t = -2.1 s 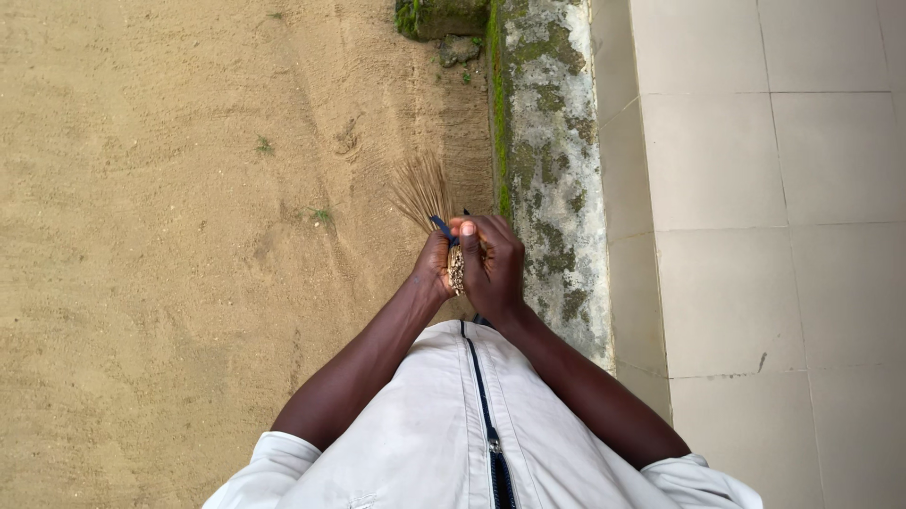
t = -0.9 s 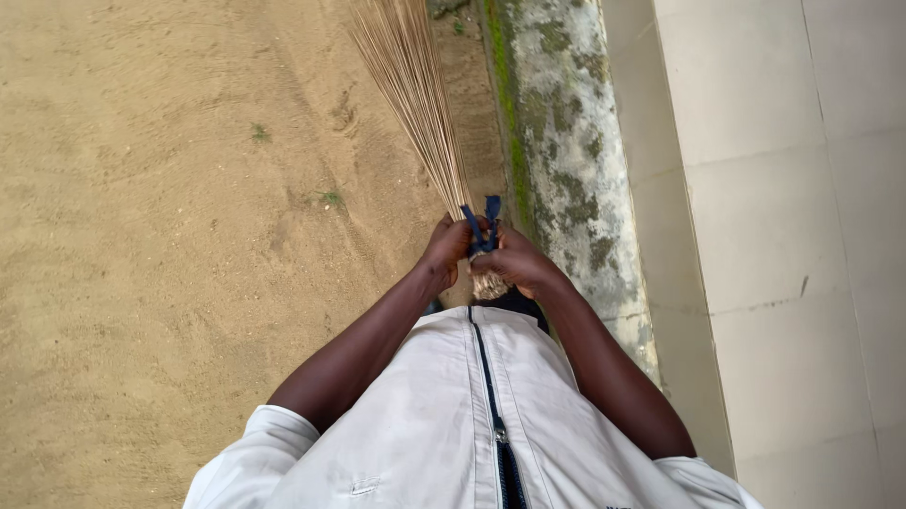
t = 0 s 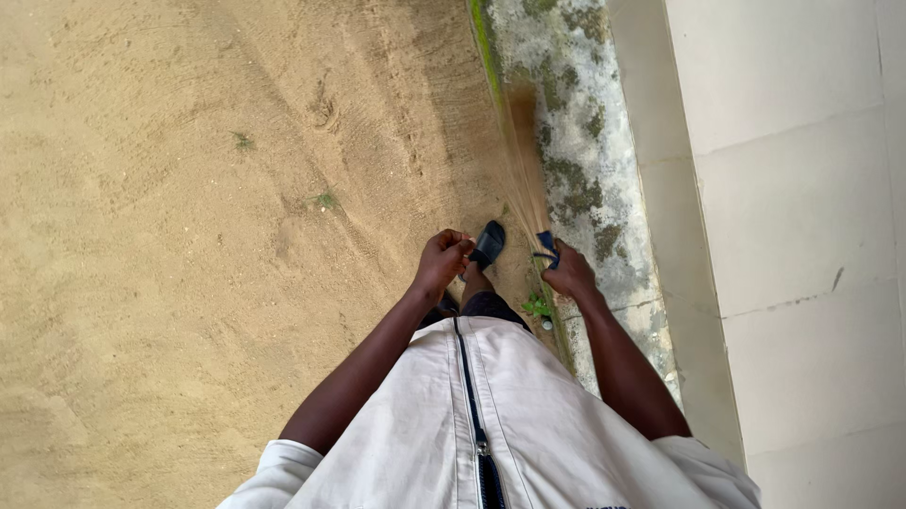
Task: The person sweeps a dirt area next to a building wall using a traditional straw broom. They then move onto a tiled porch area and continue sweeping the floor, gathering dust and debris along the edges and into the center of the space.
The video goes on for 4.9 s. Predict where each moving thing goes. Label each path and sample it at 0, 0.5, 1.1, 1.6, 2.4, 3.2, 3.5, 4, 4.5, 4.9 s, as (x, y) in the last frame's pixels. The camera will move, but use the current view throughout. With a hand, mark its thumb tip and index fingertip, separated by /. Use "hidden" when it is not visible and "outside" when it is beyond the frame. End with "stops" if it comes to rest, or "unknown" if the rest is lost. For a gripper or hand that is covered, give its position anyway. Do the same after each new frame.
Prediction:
straw broom tied with blue cloth: (529, 184) (536, 190) (529, 193) (584, 304) outside outside outside outside outside outside
left hand: (470, 241)/(470, 241) (468, 232)/(467, 236) (433, 261)/(434, 264) (493, 324)/(489, 325) (570, 460)/(565, 455) outside outside outside outside outside
right hand: (548, 274)/(551, 243) (543, 271)/(550, 238) (473, 319)/(512, 290) (485, 404)/(533, 388) outside outside outside outside outside outside

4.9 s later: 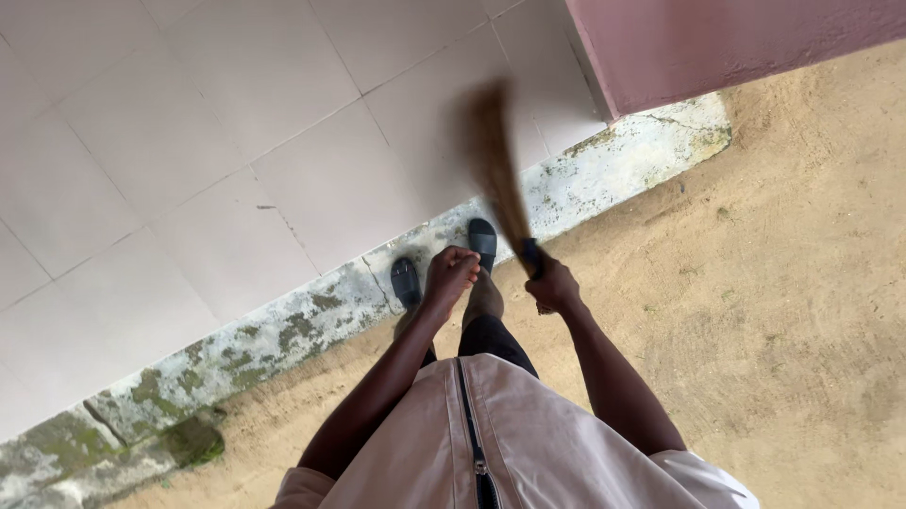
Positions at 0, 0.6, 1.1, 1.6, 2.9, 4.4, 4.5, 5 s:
straw broom tied with blue cloth: (503, 191) (496, 171) (484, 167) (512, 205) (480, 193) (429, 114) (390, 154) (443, 60)
left hand: (476, 256)/(476, 258) (469, 247)/(471, 249) (460, 249)/(460, 253) (441, 267)/(443, 270) (358, 285)/(363, 284) (417, 213)/(419, 219) (415, 205)/(417, 211) (397, 163)/(400, 168)
right hand: (530, 281)/(536, 244) (557, 259)/(554, 215) (535, 256)/(533, 215) (528, 289)/(534, 264) (496, 275)/(503, 254) (501, 176)/(484, 147) (485, 189)/(459, 156) (497, 145)/(485, 107)

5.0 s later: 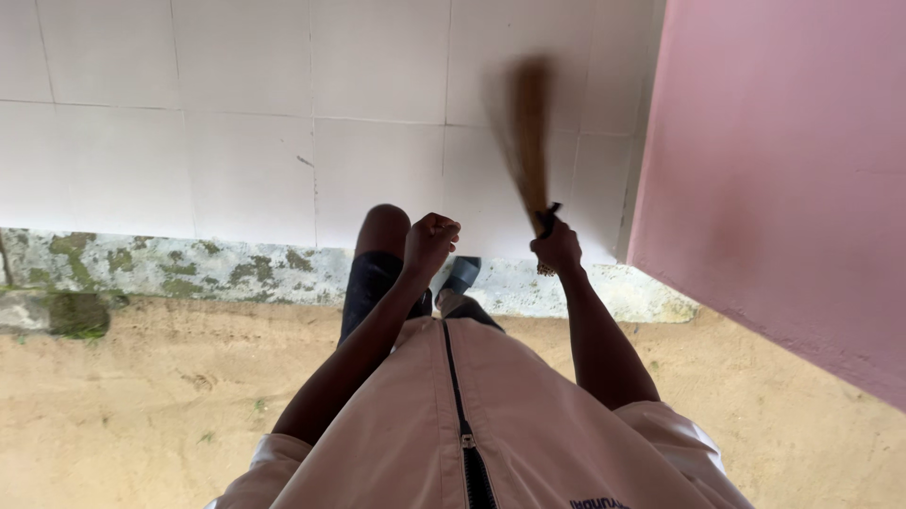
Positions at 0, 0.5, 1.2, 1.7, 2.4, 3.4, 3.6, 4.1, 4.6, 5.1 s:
straw broom tied with blue cloth: (531, 158) (589, 123) (599, 49) outside outside outside outside outside outside outside
left hand: (458, 224)/(456, 227) (476, 150)/(477, 154) (440, 60)/(442, 69) (469, 39)/(464, 53) (528, 8)/(523, 23) outside outside outside outside outside
right hand: (534, 245)/(541, 211) (543, 194)/(557, 182) (552, 129)/(570, 118) (552, 56)/(576, 33) (620, 16)/outside outside outside outside outside outside

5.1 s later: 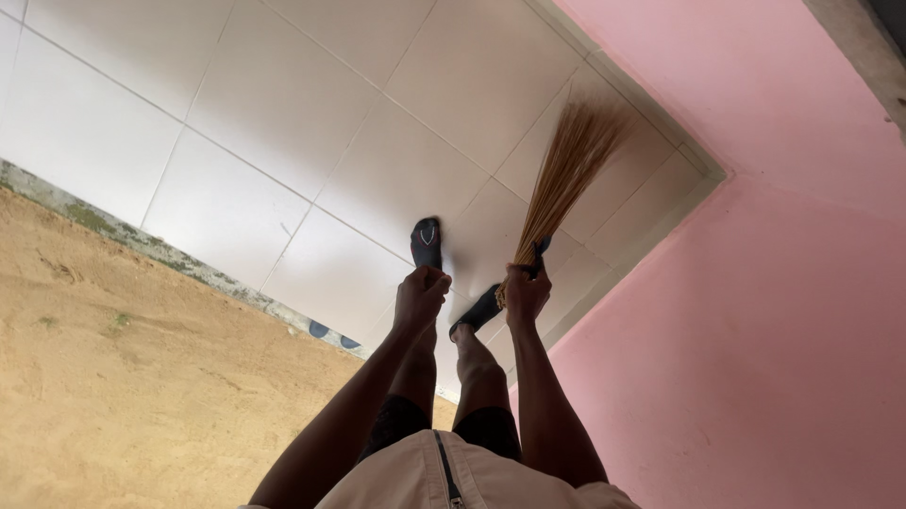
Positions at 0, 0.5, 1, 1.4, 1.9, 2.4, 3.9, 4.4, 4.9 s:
straw broom tied with blue cloth: (556, 191) (473, 129) (382, 96) (450, 71) (438, 36) (393, 0) outside (242, 103) (294, 135)
left hand: (447, 277)/(444, 281) (421, 266)/(420, 270) (418, 247)/(422, 255) (449, 214)/(451, 220) (434, 201)/(437, 209) (383, 194)/(392, 202) (348, 100)/(359, 104) (356, 122)/(370, 126) (391, 195)/(403, 196)
right hand: (505, 264)/(519, 250) (478, 249)/(490, 219) (449, 174)/(455, 148) (476, 157)/(484, 144) (464, 116)/(472, 112) (423, 86)/(431, 84) (302, 22)/(303, 10) (325, 89)/(331, 81) (350, 159)/(358, 152)

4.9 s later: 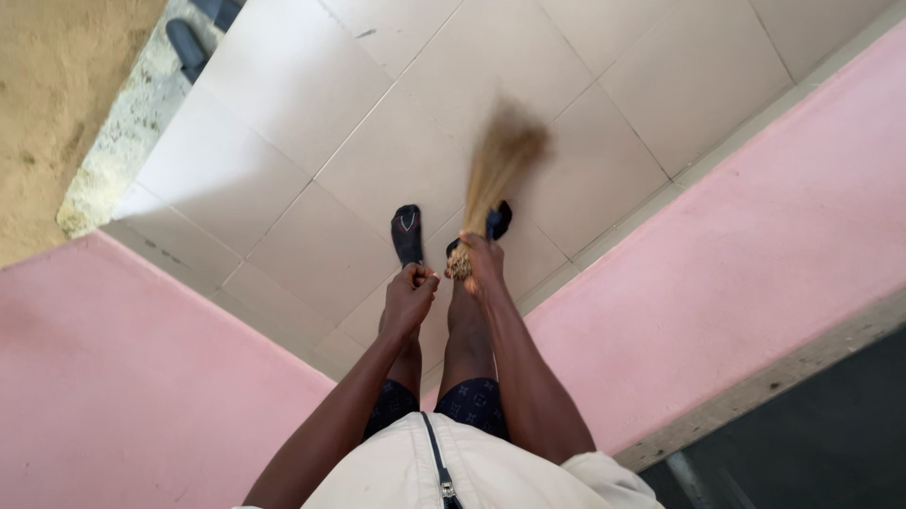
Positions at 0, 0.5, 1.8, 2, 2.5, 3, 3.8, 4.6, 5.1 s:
straw broom tied with blue cloth: (491, 181) (356, 221) (337, 32) (267, 156) outside outside outside outside outside
left hand: (436, 273)/(433, 278) (383, 280)/(384, 285) (339, 223)/(346, 228) (315, 198)/(323, 205) (294, 181)/(302, 187) (301, 108)/(309, 114) outside outside outside
right hand: (466, 231)/(469, 236) (439, 273)/(421, 236) (397, 148)/(404, 101) (361, 189)/(344, 157) (400, 52)/(414, 15) (423, 35)/(432, 16) outside outside outside

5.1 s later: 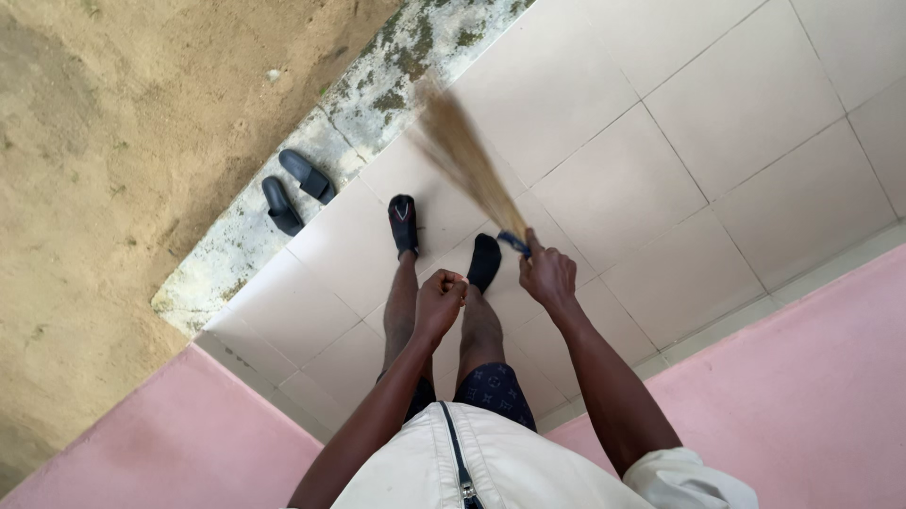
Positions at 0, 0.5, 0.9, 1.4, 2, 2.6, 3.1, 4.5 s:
straw broom tied with blue cloth: (478, 177) (537, 122) (534, 135) (497, 191) (532, 240) (546, 351) (616, 272) (695, 310)
left hand: (464, 279)/(464, 283) (438, 244)/(434, 249) (414, 208)/(410, 213) (428, 214)/(422, 218) (444, 231)/(436, 232) (466, 278)/(457, 277) (474, 288)/(461, 286) (616, 290)/(601, 283)
right hand: (528, 261)/(538, 230) (523, 230)/(550, 208) (532, 216)/(549, 201) (503, 278)/(518, 258) (523, 314)/(539, 298) (499, 335)/(496, 338) (532, 301)/(542, 305) (619, 321)/(621, 327)

